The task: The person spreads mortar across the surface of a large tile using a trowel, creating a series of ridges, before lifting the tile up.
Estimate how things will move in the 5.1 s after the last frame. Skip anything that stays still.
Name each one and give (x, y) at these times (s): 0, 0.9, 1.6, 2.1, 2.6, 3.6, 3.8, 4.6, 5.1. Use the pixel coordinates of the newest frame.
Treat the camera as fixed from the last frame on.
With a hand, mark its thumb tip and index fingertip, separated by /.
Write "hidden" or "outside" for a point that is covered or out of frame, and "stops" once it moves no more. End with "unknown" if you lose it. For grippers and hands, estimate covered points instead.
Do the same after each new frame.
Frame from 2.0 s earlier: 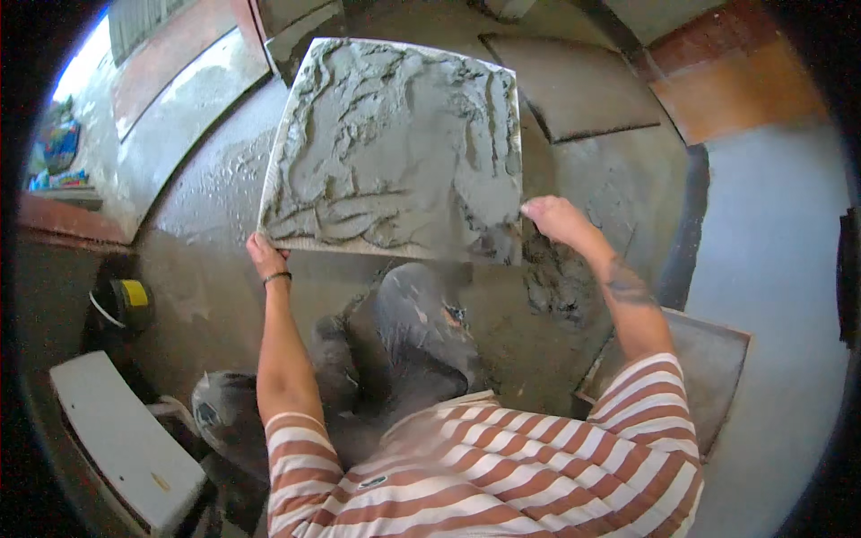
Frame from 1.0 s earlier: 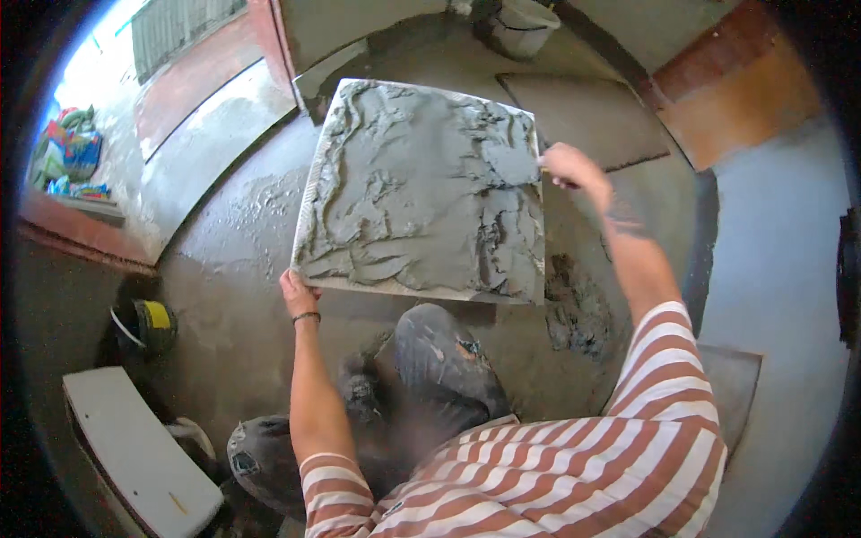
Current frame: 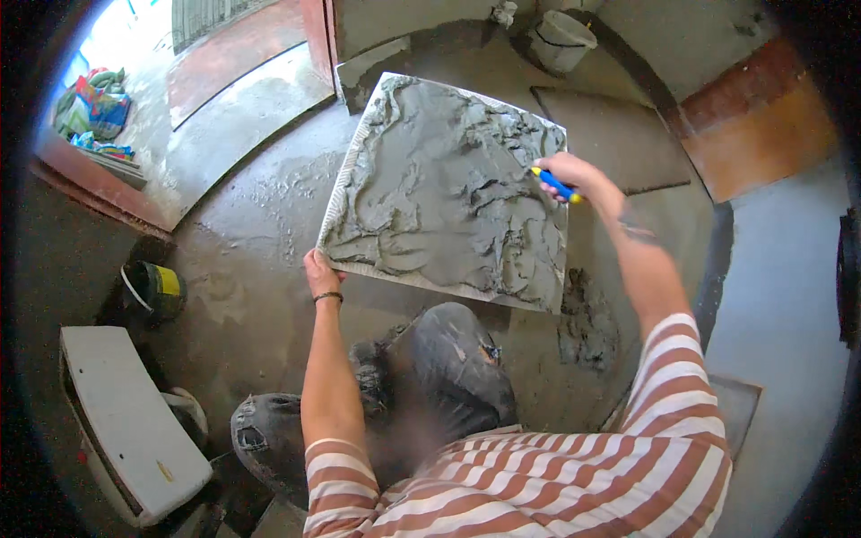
trowel with blue and yellow handle: (527, 174) (446, 244) (528, 241) (571, 184) (497, 155) (506, 122) (497, 115) (512, 120) (544, 139)
left hand: (317, 247)/(320, 246) (319, 244)/(324, 243) (314, 245)/(317, 243) (321, 241)/(325, 240) (316, 251)/(319, 249) (264, 412)/(259, 405) (278, 506)/(281, 506) (296, 531)/(297, 527) (312, 526)/(313, 522)
right hand: (531, 161)/(536, 177) (453, 235)/(460, 245) (547, 241)/(554, 243) (580, 185)/(589, 191) (512, 152)/(512, 162) (523, 132)/(524, 137) (506, 120)/(509, 126) (517, 121)/(519, 136) (553, 142)/(550, 154)

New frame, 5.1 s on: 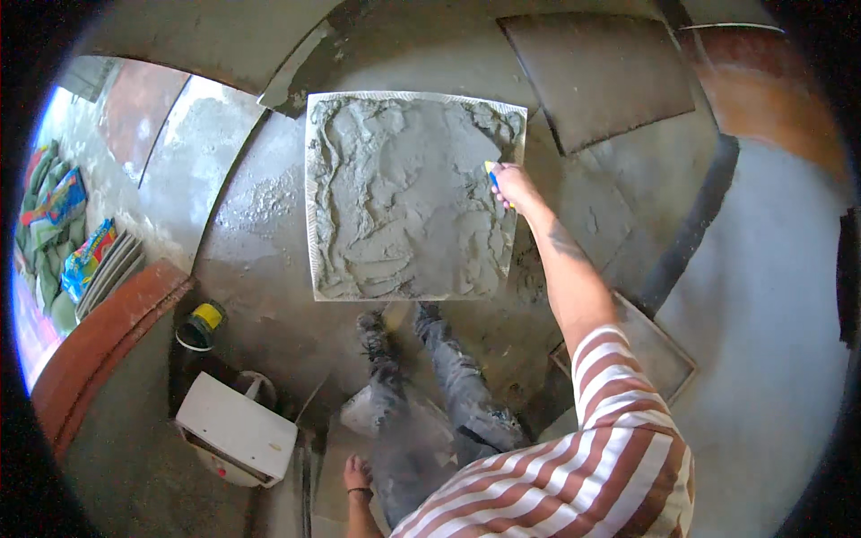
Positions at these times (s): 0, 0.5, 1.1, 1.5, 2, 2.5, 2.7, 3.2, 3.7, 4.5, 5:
trowel with blue and yellow handle: (484, 156) (426, 159) (370, 148) (343, 144) (365, 183) (367, 262) (358, 286) (396, 267) (400, 286) (504, 281) (506, 253)
left hand: (359, 455)/(359, 450) (359, 460)/(358, 455) (370, 463)/(371, 459) (378, 468)/(378, 464) (389, 468)/(388, 463) (391, 466)/(392, 460) (381, 470)/(385, 465) (365, 466)/(366, 461) (337, 455)/(337, 449) (334, 440)/(333, 433) (325, 432)/(326, 428)
right hand: (493, 162)/(490, 172) (429, 162)/(422, 175) (369, 149)/(367, 165) (345, 143)/(345, 158) (369, 186)/(368, 195) (372, 265)/(376, 272) (364, 289)/(367, 296) (410, 277)/(420, 277) (415, 302)/(421, 299) (516, 303)/(518, 303) (514, 269)/(513, 269)

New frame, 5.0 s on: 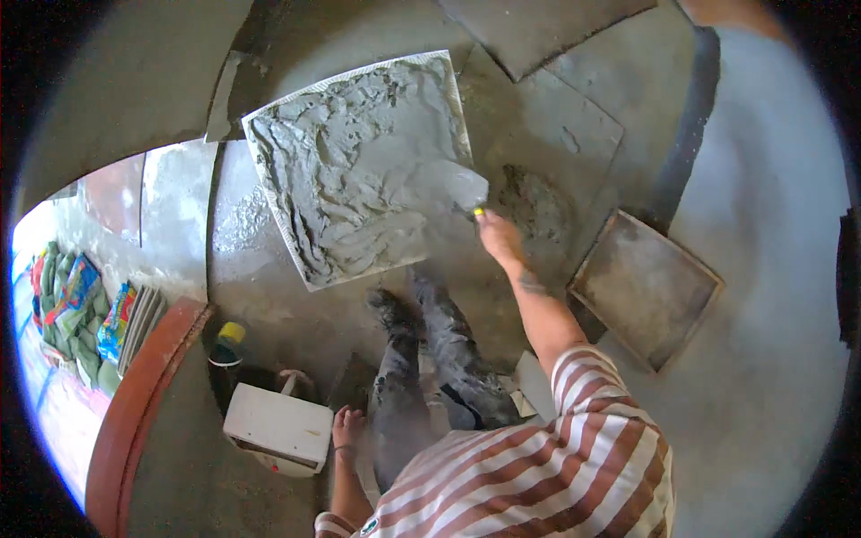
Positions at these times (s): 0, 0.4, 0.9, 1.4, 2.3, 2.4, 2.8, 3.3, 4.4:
trowel with blue and yellow handle: (471, 196) (472, 163) (464, 130) (457, 97) (388, 133) (389, 139) (417, 142) (463, 92) (371, 140)
left hand: (347, 407)/(349, 402) (354, 409)/(356, 404) (360, 416)/(361, 411) (373, 422)/(372, 417) (385, 424)/(385, 419) (384, 426)/(385, 421) (386, 425)/(387, 421) (383, 423)/(385, 419) (404, 433)/(405, 430)
right hand: (482, 211)/(485, 211) (486, 182)/(490, 178) (474, 143)/(478, 141) (471, 106)/(477, 107) (396, 135)/(393, 151) (395, 143)/(393, 158) (432, 150)/(434, 159) (473, 102)/(484, 106) (382, 151)/(392, 149)

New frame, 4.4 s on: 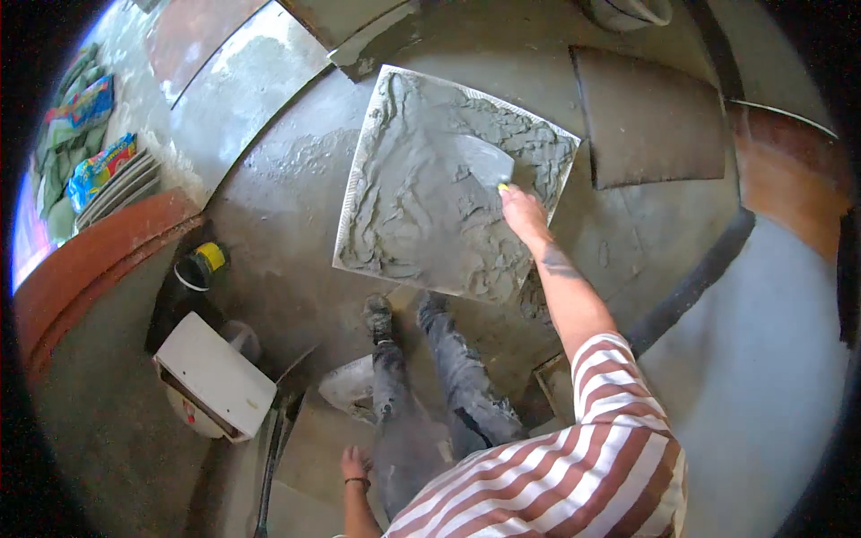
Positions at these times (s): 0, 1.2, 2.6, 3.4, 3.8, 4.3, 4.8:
trowel with blue and yellow handle: (495, 172) (477, 261) (481, 271) (457, 257) (405, 267) (430, 274) (417, 231)
left hand: (355, 443)/(354, 439) (334, 426)/(333, 420) (304, 408)/(304, 400) (327, 432)/(324, 424) (343, 438)/(344, 432) (333, 440)/(334, 434) (350, 427)/(351, 422)
right hand: (501, 189)/(504, 191) (484, 273)/(483, 271) (483, 285)/(475, 295) (469, 260)/(463, 273) (415, 270)/(413, 282) (443, 276)/(440, 285) (433, 239)/(435, 244)

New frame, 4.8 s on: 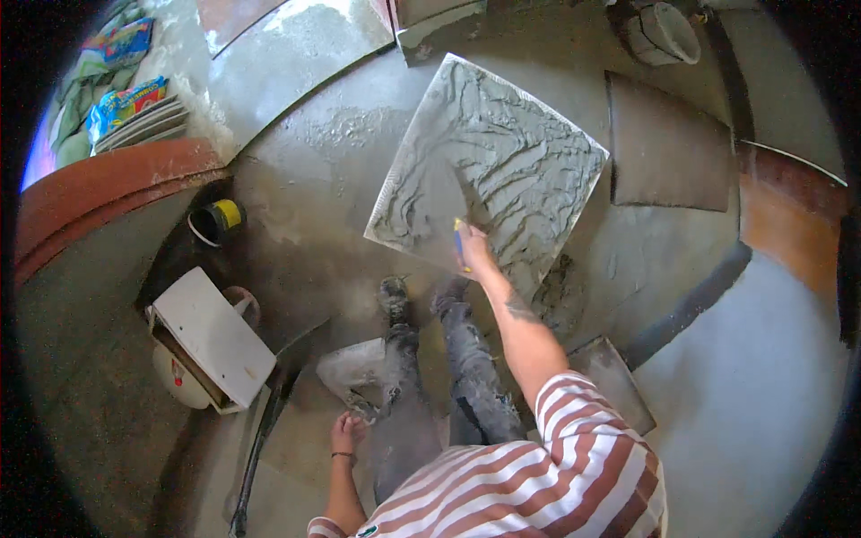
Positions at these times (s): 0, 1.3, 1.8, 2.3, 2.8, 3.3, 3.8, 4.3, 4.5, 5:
trowel with blue and yellow handle: (453, 211) (513, 153) (567, 185) (554, 253) (539, 296) (532, 301) (561, 264) (583, 238) (581, 232) (594, 215)
left hand: (353, 410)/(353, 404) (349, 427)/(347, 422) (352, 420)/(350, 413) (343, 405)/(341, 400) (326, 390)/(323, 384) (295, 385)/(295, 380) (317, 382)/(317, 376) (334, 384)/(331, 378) (328, 390)/(325, 384) (334, 386)/(330, 380)
right hand: (468, 220)/(468, 226) (526, 169)/(526, 173) (579, 198)/(580, 201) (566, 257)/(562, 268) (543, 307)/(542, 311) (539, 314)/(537, 315) (566, 279)/(561, 283) (584, 252)/(579, 254) (585, 246)/(582, 248) (597, 227)/(593, 230)

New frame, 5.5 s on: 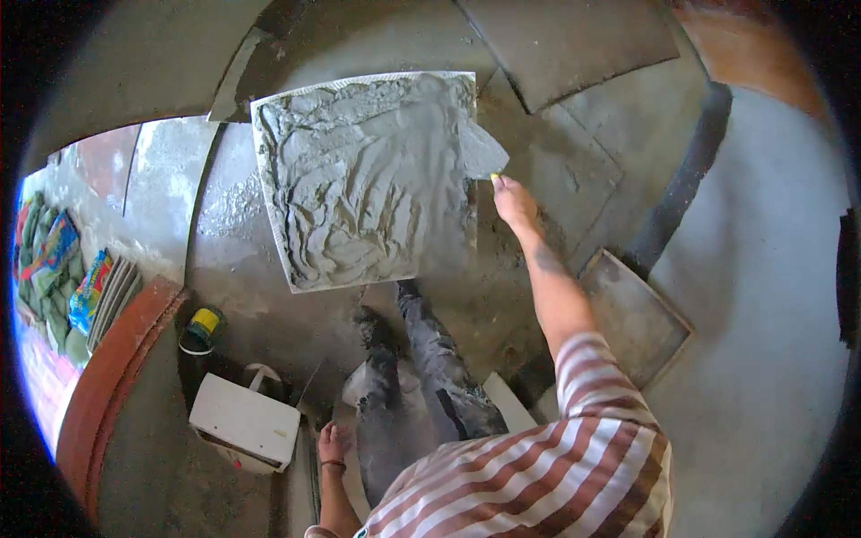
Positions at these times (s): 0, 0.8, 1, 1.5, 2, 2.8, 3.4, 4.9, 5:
trowel with blue and yellow handle: (490, 161) (493, 168) (488, 166) (479, 177) (541, 266) (489, 168) (490, 164) (546, 254) (543, 264)
left hand: (333, 423)/(333, 418) (336, 423)/(335, 418) (334, 422)/(334, 417) (322, 422)/(323, 418) (318, 414)/(319, 409) (329, 426)/(328, 421) (331, 424)/(331, 418) (317, 419)/(313, 413) (320, 413)/(318, 407)
right hand: (496, 179)/(498, 182) (501, 182)/(504, 183) (498, 180)/(503, 179) (489, 189)/(486, 190) (534, 285)/(542, 285) (480, 189)/(491, 182) (489, 187)/(499, 176) (524, 270)/(532, 268) (533, 283)/(539, 278)

